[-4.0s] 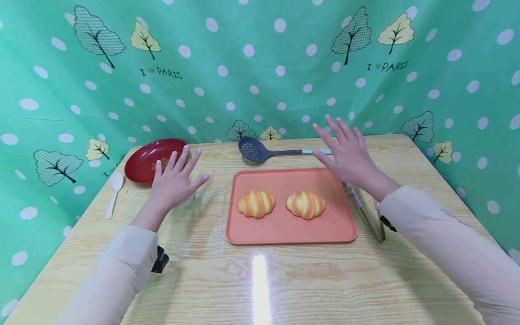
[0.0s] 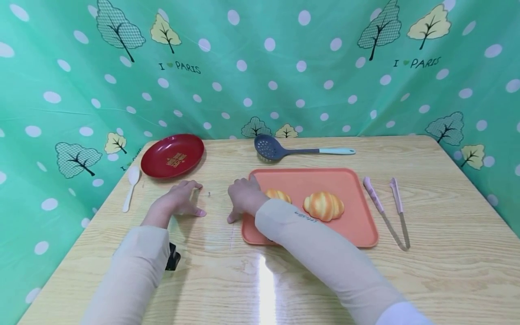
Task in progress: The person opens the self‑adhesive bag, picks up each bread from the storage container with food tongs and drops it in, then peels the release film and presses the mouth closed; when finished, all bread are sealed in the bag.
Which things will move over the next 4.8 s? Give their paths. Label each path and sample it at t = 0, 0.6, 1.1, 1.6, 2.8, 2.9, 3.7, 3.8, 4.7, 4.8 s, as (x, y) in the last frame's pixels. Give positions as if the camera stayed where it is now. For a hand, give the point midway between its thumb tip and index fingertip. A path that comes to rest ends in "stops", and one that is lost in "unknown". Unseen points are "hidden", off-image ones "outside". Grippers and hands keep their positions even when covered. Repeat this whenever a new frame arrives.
left hand: (198, 201) (198, 201) (198, 201) (198, 201) (202, 206) (202, 208) (194, 214) (194, 214) (189, 205) (189, 202)
right hand: (227, 212) (226, 220) (224, 228) (224, 229) (222, 221) stops

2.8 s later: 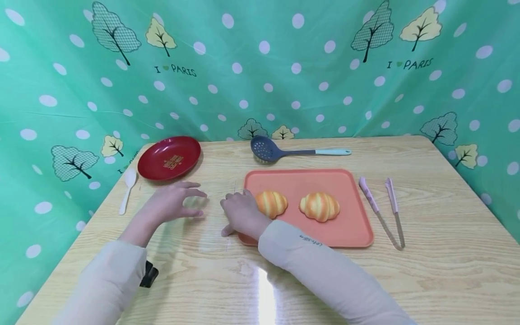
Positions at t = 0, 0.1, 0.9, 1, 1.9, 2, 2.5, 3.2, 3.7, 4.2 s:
left hand: (198, 208) (199, 210) (191, 215) (190, 216) (185, 206) (186, 203) (180, 202) (176, 198) (176, 196) (177, 202)

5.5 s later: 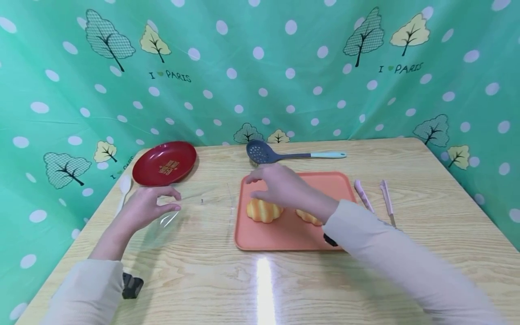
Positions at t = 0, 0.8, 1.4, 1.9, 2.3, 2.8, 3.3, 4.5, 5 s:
food tongs with lilac tips: (379, 207) (379, 207) (379, 207) (379, 207) (379, 207) (384, 214) (385, 213) (405, 191) (383, 191)
right hand: (245, 191) (322, 165) (372, 176) (388, 193) (382, 206) (379, 205) (380, 213) (396, 194) (369, 196)

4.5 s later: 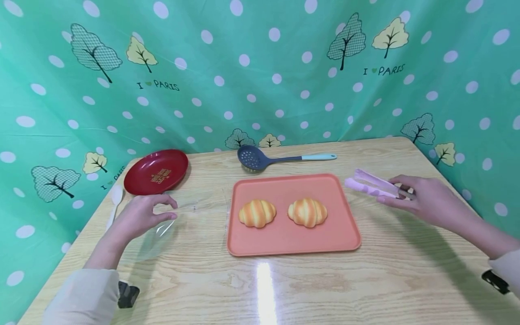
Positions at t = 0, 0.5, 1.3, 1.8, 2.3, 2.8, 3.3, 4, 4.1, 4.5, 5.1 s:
food tongs with lilac tips: (390, 190) (368, 191) (346, 199) (345, 200) (343, 202) (340, 204) (324, 188) (277, 188) (272, 188) (251, 192) (225, 196)
croissant bread: (307, 212) (307, 212) (307, 212) (307, 212) (306, 212) (302, 210) (282, 196) (240, 197) (236, 198) (218, 202) (198, 207)
left hand: (170, 216) (171, 216) (171, 215) (172, 215) (172, 215) (172, 214) (172, 212) (168, 208) (167, 208) (166, 204) (163, 203)
right hand: (384, 193) (357, 196) (336, 205) (336, 207) (334, 209) (332, 210) (313, 195) (268, 194) (262, 194) (242, 198) (218, 200)

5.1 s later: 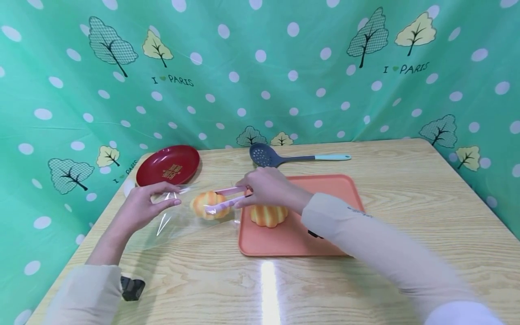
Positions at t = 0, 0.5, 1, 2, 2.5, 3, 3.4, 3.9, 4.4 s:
food tongs with lilac tips: (239, 195) (224, 200) (229, 198) (215, 200) (210, 201) (205, 203) (200, 207) (210, 201) (232, 190)
croissant bread: (210, 205) (194, 211) (203, 210) (186, 212) (181, 215) (178, 217) (177, 220) (182, 225) (182, 225)
right hand: (231, 198) (217, 203) (220, 203) (207, 207) (203, 209) (202, 213) (197, 213) (202, 209) (224, 194)

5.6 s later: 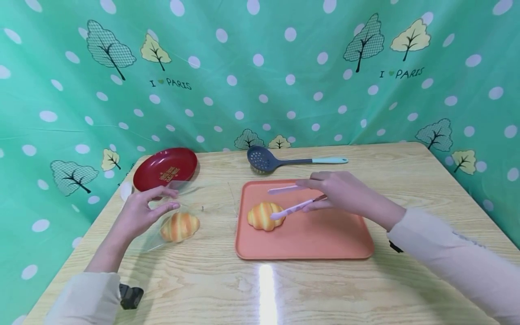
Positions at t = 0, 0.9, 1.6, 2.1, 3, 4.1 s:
food tongs with lilac tips: (309, 194) (304, 201) (302, 205) (300, 202) (262, 191) (245, 198)
croissant bread: (266, 216) (266, 216) (268, 216) (262, 210) (228, 198) (212, 205)
right hand: (298, 200) (292, 209) (291, 211) (290, 207) (248, 196) (235, 203)

